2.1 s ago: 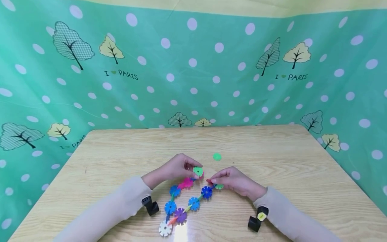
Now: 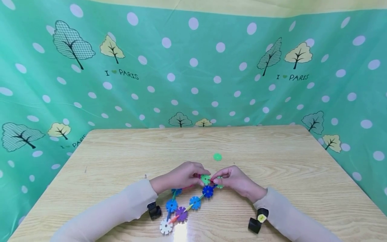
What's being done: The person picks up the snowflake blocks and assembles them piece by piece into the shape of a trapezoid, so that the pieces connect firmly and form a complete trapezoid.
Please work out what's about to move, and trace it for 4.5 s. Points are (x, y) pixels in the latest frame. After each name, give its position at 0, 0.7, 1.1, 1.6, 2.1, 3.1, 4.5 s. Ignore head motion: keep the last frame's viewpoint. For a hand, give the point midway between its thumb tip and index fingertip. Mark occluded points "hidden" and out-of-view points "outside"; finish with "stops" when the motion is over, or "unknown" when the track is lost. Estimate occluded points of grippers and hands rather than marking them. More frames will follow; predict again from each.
green snowflake block: (218, 157) (218, 157) (218, 157) (218, 157) (218, 157) (200, 159) (202, 176)
left hand: (205, 182) (199, 171) (203, 158) (210, 157) (216, 158) (199, 160) (197, 177)

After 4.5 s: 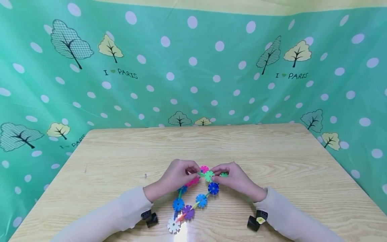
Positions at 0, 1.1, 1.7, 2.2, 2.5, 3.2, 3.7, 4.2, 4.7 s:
multicolored snowflake block assembly: (195, 195) (196, 194) (198, 195) (200, 196) (200, 196) (198, 199) (201, 202) (201, 203) (204, 206)
light green snowflake block: (209, 176) (210, 176) (212, 178) (214, 179) (215, 179) (216, 180) (219, 181) stops
green snowflake block: (202, 175) (203, 176) (205, 177) (207, 178) (208, 178) (210, 177) (211, 179) stops
left hand: (197, 176) (201, 178) (199, 170) (205, 172) (206, 174) (199, 172) (200, 175) stops

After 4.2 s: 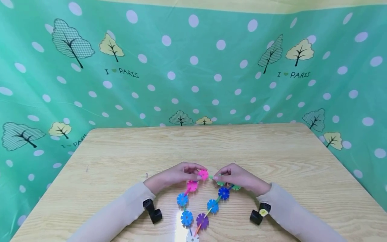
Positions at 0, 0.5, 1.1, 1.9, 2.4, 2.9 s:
multicolored snowflake block assembly: (203, 202) (205, 206) (205, 208) (204, 210) (203, 204) (205, 180)
light green snowflake block: (221, 182) (221, 184) (220, 183) (220, 186) (219, 181) (225, 170)
green snowflake block: (212, 177) (213, 180) (213, 181) (214, 184) (214, 179) (220, 165)
left hand: (200, 176) (201, 178) (201, 179) (203, 182) (201, 174) (181, 164)
right hand: (211, 181) (211, 182) (214, 180) (213, 183) (214, 178) (222, 166)

